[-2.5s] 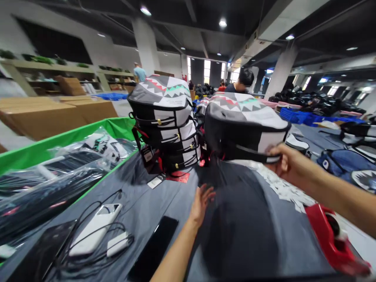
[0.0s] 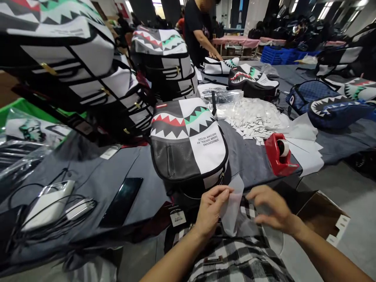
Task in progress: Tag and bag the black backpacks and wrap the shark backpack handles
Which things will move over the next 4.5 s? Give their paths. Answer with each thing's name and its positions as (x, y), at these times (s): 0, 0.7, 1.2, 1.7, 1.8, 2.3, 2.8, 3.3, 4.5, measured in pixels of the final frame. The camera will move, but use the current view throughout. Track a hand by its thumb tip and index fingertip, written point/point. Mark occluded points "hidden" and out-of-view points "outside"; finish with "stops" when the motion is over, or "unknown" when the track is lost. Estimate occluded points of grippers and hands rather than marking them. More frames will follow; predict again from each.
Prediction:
white wrapping sheet: (233, 204) (196, 216) (192, 210) (196, 205) (198, 206) (210, 200) (215, 191) (215, 191) (208, 197)
left hand: (231, 188)/(231, 189) (179, 208)/(186, 205) (179, 196)/(180, 196) (194, 198)/(197, 196) (196, 196)/(199, 194) (191, 199)/(200, 199) (196, 199)/(201, 196) (195, 198)/(200, 197) (191, 202)/(194, 198)
right hand: (254, 220)/(249, 204) (213, 204)/(215, 205) (205, 196)/(206, 199) (206, 196)/(206, 198) (205, 196)/(206, 198) (228, 186)/(232, 189) (223, 171)/(230, 172) (226, 179)/(228, 172) (222, 185)/(218, 184)

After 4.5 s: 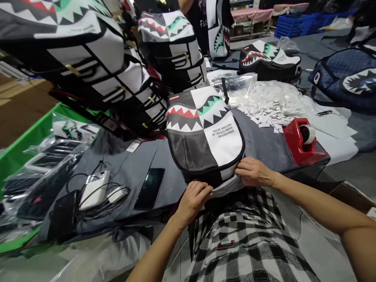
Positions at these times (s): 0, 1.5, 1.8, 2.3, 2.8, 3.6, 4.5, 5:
black and white shark backpack: (205, 139) (201, 126) (200, 130) (205, 134) stops
white wrapping sheet: (227, 186) (220, 163) (213, 170) (222, 176) (224, 179) (223, 180) (225, 180) (222, 183)
left hand: (211, 191)/(213, 187) (198, 175)/(199, 178) (188, 174)/(196, 178) (205, 183)/(209, 183) (212, 179)/(212, 176) (205, 184)/(205, 190) (209, 189)/(205, 190) (203, 193)/(203, 196)
right hand: (240, 175)/(236, 174) (236, 155)/(240, 159) (233, 167)/(232, 167) (236, 171)/(235, 170) (238, 168)/(227, 168) (238, 168)/(238, 170) (242, 165)/(244, 169) (244, 169)/(247, 172)

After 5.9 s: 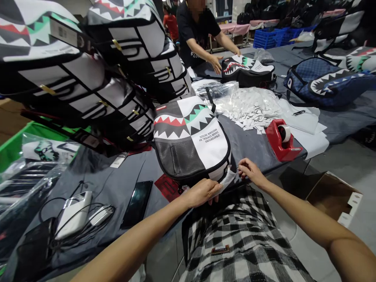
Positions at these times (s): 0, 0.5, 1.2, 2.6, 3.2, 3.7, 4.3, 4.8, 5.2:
black and white shark backpack: (192, 144) (192, 144) (192, 142) (185, 133) (190, 144) (193, 143) (195, 143) stops
white wrapping sheet: (226, 180) (225, 179) (224, 183) (204, 173) (207, 188) (209, 193) (207, 193) (207, 192) (213, 191)
left hand: (224, 185)/(217, 200) (221, 191)/(214, 196) (226, 193)/(215, 196) (193, 171)/(186, 164) (192, 177)/(191, 187) unknown
right hand: (238, 167)/(237, 169) (229, 165)/(231, 171) (226, 182)/(224, 181) (218, 168)/(210, 163) (222, 185)/(211, 181) (225, 188)/(214, 184) (225, 189)/(216, 186) (225, 187)/(216, 183) (227, 187)/(218, 186)

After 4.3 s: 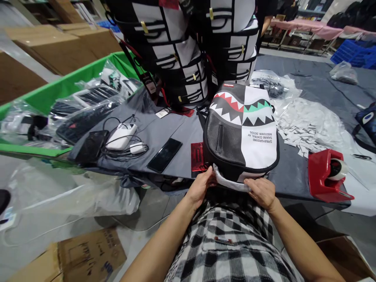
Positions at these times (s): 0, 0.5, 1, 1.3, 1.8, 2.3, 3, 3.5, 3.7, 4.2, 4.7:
black and white shark backpack: (241, 133) (243, 133) (244, 135) (244, 134) (247, 133) (252, 133) (248, 134) (250, 126) (247, 125) (251, 125) (249, 126)
white wrapping sheet: (230, 183) (233, 183) (237, 185) (237, 186) (247, 186) (252, 191) (261, 190) (264, 173) (259, 171) (266, 172) (263, 172)
piece of clear tape: hidden hidden hidden hidden hidden hidden hidden hidden hidden (342, 194) (341, 213)
left hand: (214, 164)/(217, 174) (212, 171)/(223, 182) (223, 171)/(226, 176) (216, 166)/(218, 173) (242, 179)/(242, 182) (265, 192)/(249, 201) (260, 199)/(252, 203) (265, 179)/(257, 178) (266, 179)/(256, 177) (266, 181)/(255, 174) (264, 179)/(253, 174)
right hand: (248, 190)/(244, 183) (251, 189)/(247, 180) (252, 190)/(247, 184) (252, 189)/(244, 182) (251, 190)/(243, 184) (260, 189)/(255, 180) (258, 179)/(264, 183) unknown

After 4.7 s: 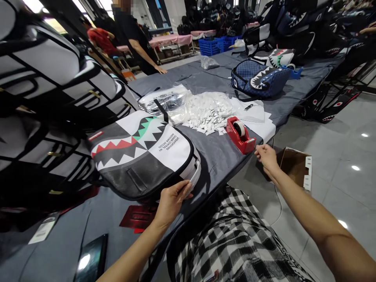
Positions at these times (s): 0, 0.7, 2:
piece of clear tape: (256, 150) (197, 194) (194, 186)
left hand: (195, 185)/(193, 183) (201, 196)/(195, 185) (194, 190)/(192, 180)
right hand: (252, 140)/(257, 146) (195, 191)/(200, 193) (196, 186)/(195, 190)

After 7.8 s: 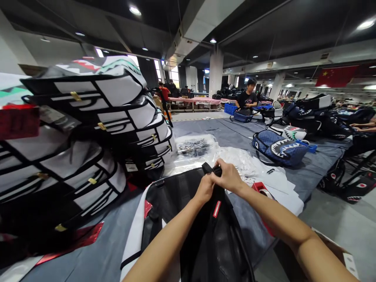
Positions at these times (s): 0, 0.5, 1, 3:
black and white shark backpack: (188, 227) (190, 234) (190, 258) (188, 232)
left hand: (218, 184)/(219, 184) (214, 189)/(215, 186) (212, 210)/(210, 218) (140, 187)/(145, 191)
right hand: (213, 175)/(213, 170) (227, 183)/(230, 182) (209, 168)/(210, 159) (157, 186)/(151, 190)

